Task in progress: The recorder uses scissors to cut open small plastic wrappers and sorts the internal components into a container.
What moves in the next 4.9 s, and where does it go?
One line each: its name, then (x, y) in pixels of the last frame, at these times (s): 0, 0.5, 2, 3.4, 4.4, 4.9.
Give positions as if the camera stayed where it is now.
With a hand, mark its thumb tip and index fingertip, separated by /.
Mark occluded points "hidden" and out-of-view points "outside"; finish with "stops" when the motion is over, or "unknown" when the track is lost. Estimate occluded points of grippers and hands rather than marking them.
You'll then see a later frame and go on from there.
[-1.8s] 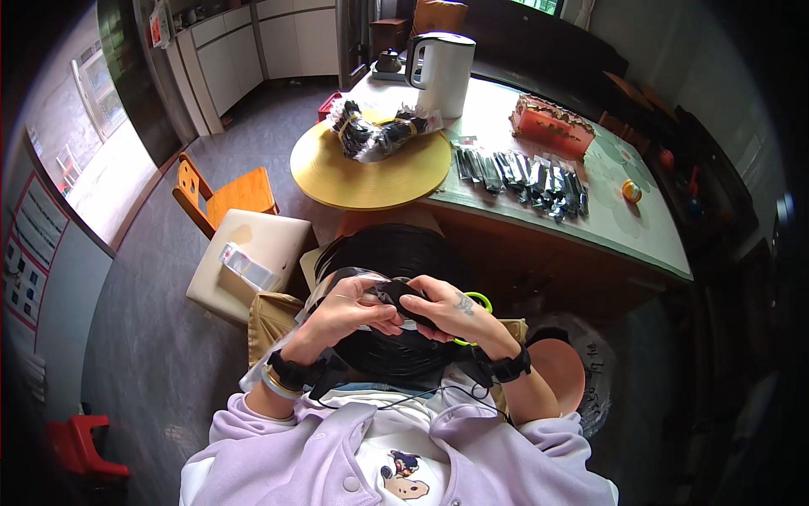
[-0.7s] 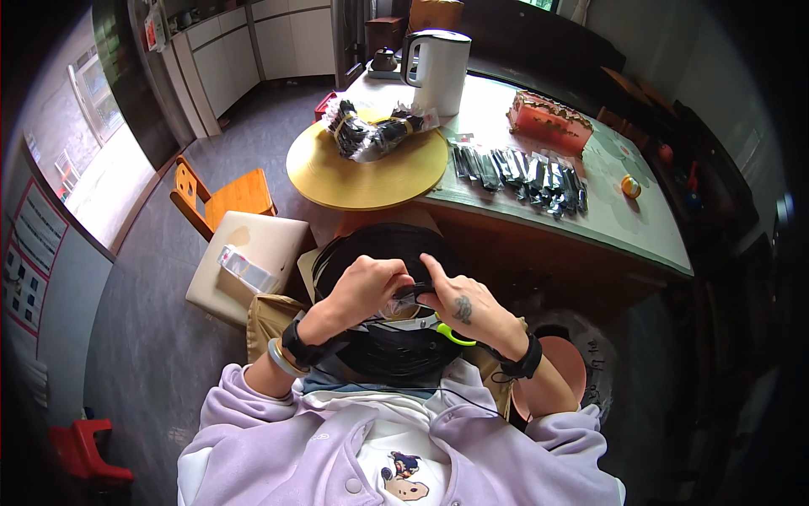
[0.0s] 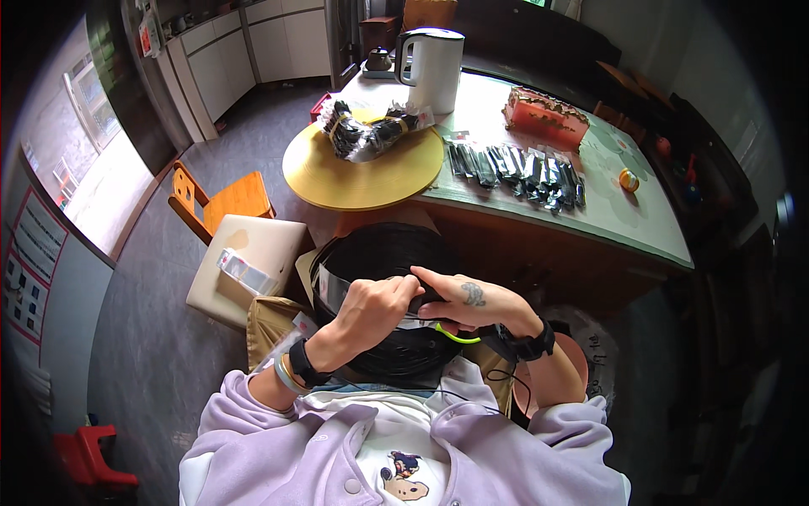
black ribbon bundle: (420, 301) (426, 309) (418, 301) (407, 293) (397, 293) (404, 290)
clear plastic sleeve: (336, 291) (330, 307) (323, 305) (361, 303) (360, 306) (318, 310)
left hand: (416, 293)/(409, 292) (414, 296)/(408, 291) (410, 294)/(405, 292) (400, 278)/(394, 281) (401, 277)/(393, 281) (402, 302)/(400, 298)
right hand: (425, 315)/(411, 268) (437, 321)/(415, 261) (413, 319)/(406, 260) (427, 291)/(424, 285) (405, 293)/(411, 285) (422, 274)/(426, 275)

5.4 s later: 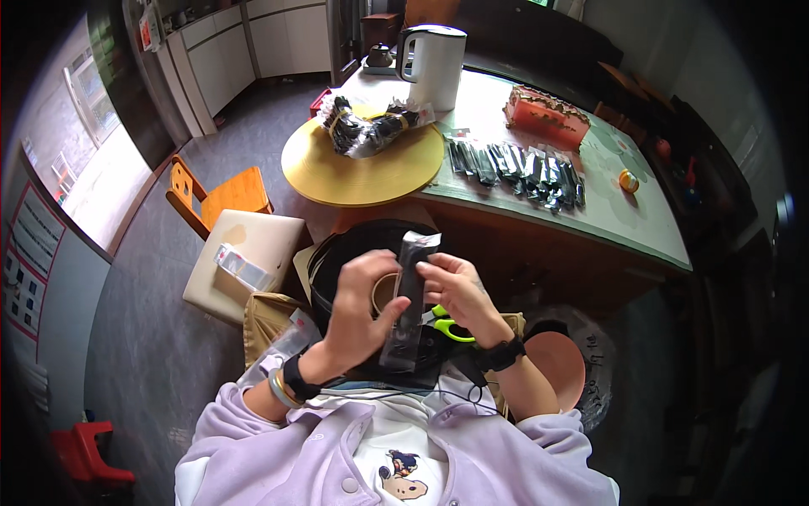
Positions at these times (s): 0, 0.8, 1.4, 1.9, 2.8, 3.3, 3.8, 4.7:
black ribbon bundle: (410, 285) (415, 273) (392, 257) (375, 250) (372, 248) (366, 268) (390, 267) (389, 272)
clear plastic sleeve: (408, 297) (413, 281) (392, 259) (375, 250) (372, 248) (366, 268) (390, 270) (389, 272)
left hand: (420, 312)/(415, 295) (409, 315)/(412, 320) (398, 299)/(395, 302) (387, 292)/(384, 299) (379, 295)/(376, 304) (376, 293)/(380, 308) (383, 302)/(378, 281) (384, 308)/(382, 306)
right hand: (417, 270)/(411, 270) (428, 261)/(429, 251) (402, 330)/(408, 325) (540, 363)/(547, 361) (562, 350)/(565, 353) (446, 309)/(438, 297) (408, 297)/(408, 266) (406, 307)/(408, 306)

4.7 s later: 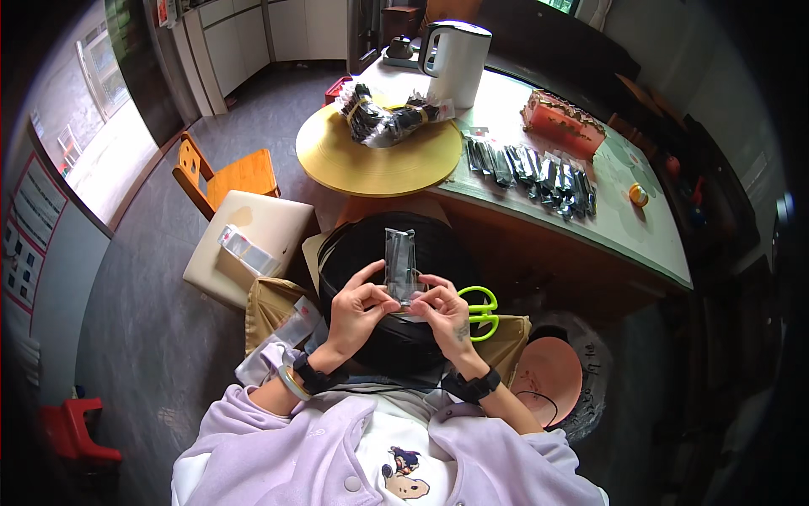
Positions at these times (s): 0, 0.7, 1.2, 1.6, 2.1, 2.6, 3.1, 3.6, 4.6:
black ribbon bundle: (401, 266) (399, 267) (397, 266) (408, 250) hidden hidden hidden hidden hidden
clear plastic sleeve: (401, 266) (399, 267) (397, 266) (407, 250) hidden hidden hidden hidden hidden
green-handled scissors: (470, 314) (470, 314) (470, 314) (470, 314) (470, 314) (456, 311) (489, 268) (558, 195) (423, 338)
black ribbon length: hidden hidden hidden hidden hidden (363, 192) (367, 173) (504, 200) (345, 271)
left hand: (393, 301)/(391, 299) (390, 300)/(389, 305) (392, 300)/(389, 304) (404, 296)/(403, 300) (322, 244)/(309, 229) (331, 209)/(330, 204) (338, 181)/(339, 175) (391, 356)/(397, 348) (351, 255)/(358, 263)
right hand: (415, 302)/(417, 301) (413, 301)/(415, 304) (427, 288)/(423, 281) (436, 278)/(433, 275) (487, 215)/(489, 215) (478, 326)/(484, 301) (486, 291)/(503, 287) (520, 218)/(528, 221) (449, 353)/(438, 375)

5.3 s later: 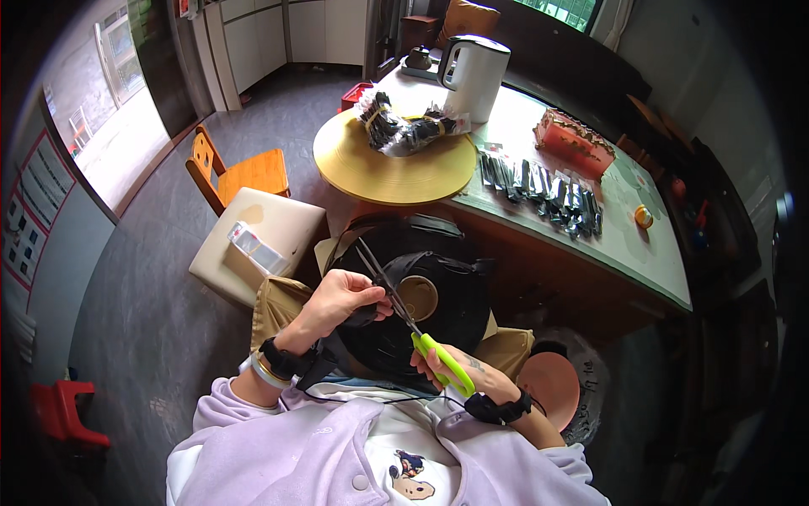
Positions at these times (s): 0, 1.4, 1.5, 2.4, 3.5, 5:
green-handled scissors: (416, 333) (442, 335) (444, 337) (462, 339) stops
black ribbon length: (373, 297) (350, 259) (352, 251) (458, 270) (458, 300) (514, 243)
left hand: (383, 290)/(385, 299) (359, 257)/(356, 252) (362, 246)/(357, 239) (444, 310)/(448, 279) (458, 298)/(473, 288) (514, 256)/(519, 254)
right hand: (424, 351)/(417, 367) (455, 347)/(463, 329) (461, 342)/(466, 324) (444, 282)/(435, 291) (460, 290)/(437, 287) (528, 198)/(490, 212)

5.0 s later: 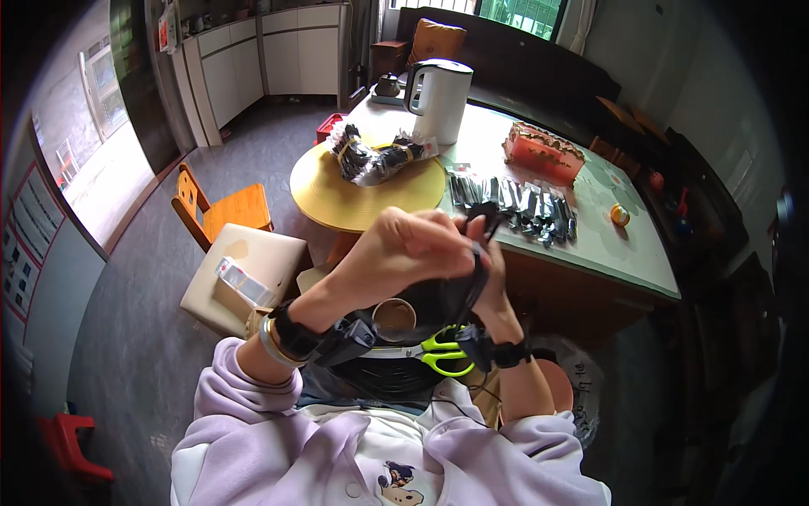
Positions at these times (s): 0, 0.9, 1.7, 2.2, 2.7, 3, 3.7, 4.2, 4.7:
black ribbon length: (473, 259) (532, 225) (432, 275) (538, 223) (426, 285) (421, 290) (416, 308) (408, 308) (395, 315)
left hand: (466, 272)/(474, 269) (426, 324)/(430, 320) (433, 241)/(437, 236) (423, 347)/(432, 349) (421, 273)/(432, 256) (410, 260)/(422, 252) (406, 292)/(416, 276) (403, 283)/(405, 266) (398, 300)/(404, 304)
right hand: (485, 216)/(452, 232) (544, 200)/(526, 216) (443, 242)/(414, 272) (530, 203)/(522, 227) (444, 244)/(412, 271) (423, 271)/(396, 298) (398, 319)/(408, 337) (398, 324)/(397, 333) (399, 319)/(417, 311)

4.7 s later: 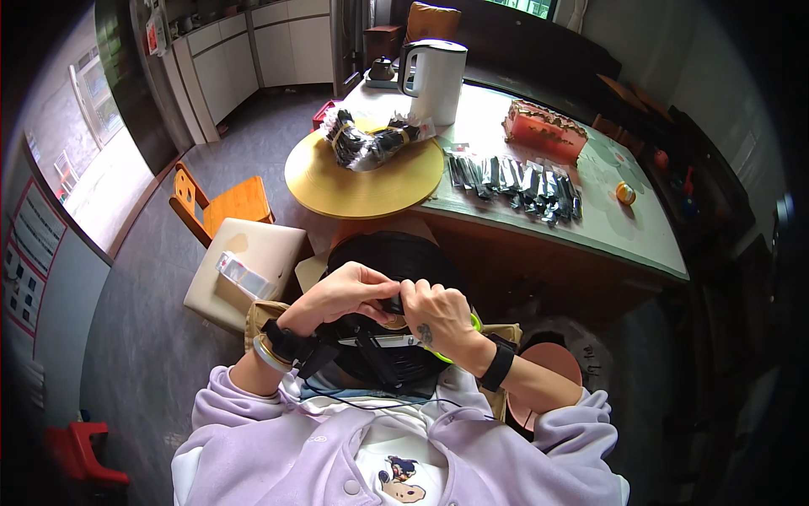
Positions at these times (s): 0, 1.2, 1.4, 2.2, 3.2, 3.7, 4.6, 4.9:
black ribbon length: (394, 302) (433, 279) (431, 279) (442, 267) (360, 307) (387, 298) (392, 321) (396, 323)
clear plastic sleeve: hidden hidden hidden (284, 355) (291, 341) (294, 335) (360, 291) (360, 288)
left hand: (396, 287)/(403, 290) (403, 316)/(417, 312) (405, 312)/(414, 306) (415, 302)/(406, 296) (324, 293)/(320, 286) (275, 315)/(277, 314) (383, 299)/(373, 291) (381, 302)/(377, 284)
right hand: (399, 306)/(417, 297) (442, 271)/(415, 264) (442, 271)/(414, 261) (439, 265)/(426, 250) (370, 312)/(372, 323) (386, 298)/(380, 317) (386, 309)/(370, 320) (388, 310)/(371, 321)

